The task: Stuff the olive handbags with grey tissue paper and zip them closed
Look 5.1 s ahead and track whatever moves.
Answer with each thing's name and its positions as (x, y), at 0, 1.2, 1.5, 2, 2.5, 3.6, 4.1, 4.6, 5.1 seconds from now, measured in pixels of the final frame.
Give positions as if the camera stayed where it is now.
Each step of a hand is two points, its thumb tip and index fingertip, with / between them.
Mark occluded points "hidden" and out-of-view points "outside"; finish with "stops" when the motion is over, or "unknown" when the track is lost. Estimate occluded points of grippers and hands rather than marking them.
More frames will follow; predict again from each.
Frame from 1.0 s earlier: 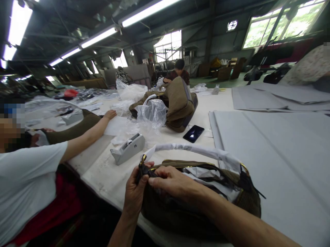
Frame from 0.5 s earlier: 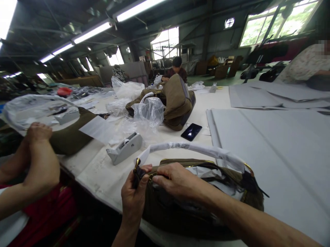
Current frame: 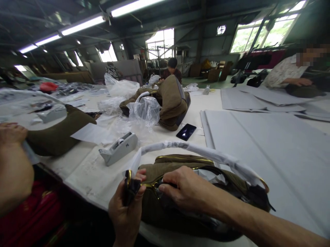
olive handbag with wrapped strap: (196, 199) (183, 195) (178, 192) (200, 205) (192, 196) (221, 221) (217, 219) (207, 214) (204, 214)
right hand: (162, 188)/(171, 195) (196, 222)/(183, 190) (217, 209)/(227, 189) (217, 207)/(204, 174) (214, 194)/(210, 191) (217, 194)/(220, 199) (254, 225)/(257, 235) outside outside

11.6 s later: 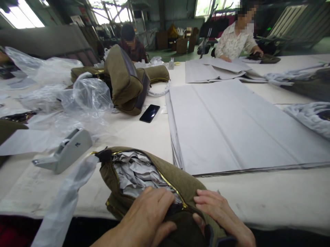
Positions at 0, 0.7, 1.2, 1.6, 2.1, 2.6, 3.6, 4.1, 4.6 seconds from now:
olive handbag with wrapped strap: (160, 202) (168, 200) (155, 199) (153, 199) (156, 199) (159, 198) (165, 200) (166, 196) (169, 193)
left hand: (165, 220)/(171, 213) (178, 206)/(181, 204) (181, 211)/(179, 209) (173, 216)/(176, 213) (177, 206)/(174, 211) (183, 220)/(177, 206) (176, 201)/(177, 210) (185, 210)/(186, 216) (178, 197)/(175, 204)
right hand: (200, 212)/(198, 209) (208, 216)/(210, 215) (195, 229)/(193, 222) (193, 212)/(192, 217) (196, 219)/(202, 206) (204, 215)/(211, 214) (207, 217)/(207, 209) unknown

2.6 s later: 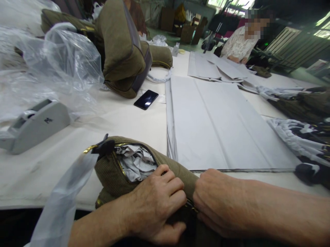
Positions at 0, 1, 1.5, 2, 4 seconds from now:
olive handbag with wrapped strap: (157, 196) (167, 200) (170, 197) (170, 192) (151, 179)
left hand: (185, 222)/(178, 206) (181, 203)/(181, 212) (191, 213)/(190, 219) (182, 198)/(178, 205) (143, 165)/(138, 169)
right hand: (207, 217)/(215, 217) (211, 220)/(209, 211) unknown

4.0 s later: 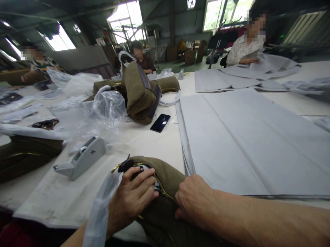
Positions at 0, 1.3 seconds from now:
olive handbag with wrapped strap: (168, 204) (163, 199)
left hand: (158, 190)/(154, 193) (154, 184)/(154, 185)
right hand: (177, 220)/(187, 210) (161, 204)/(165, 184)

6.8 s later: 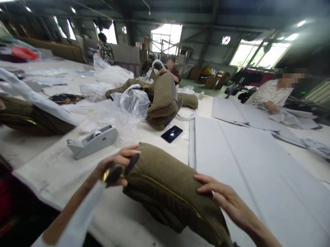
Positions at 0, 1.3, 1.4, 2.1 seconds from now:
olive handbag with wrapped strap: (173, 192) (151, 176) (151, 176) (153, 140)
right hand: (213, 198)/(200, 190) (153, 169)/(153, 153) (153, 168)/(153, 153) (256, 141)/(216, 119)

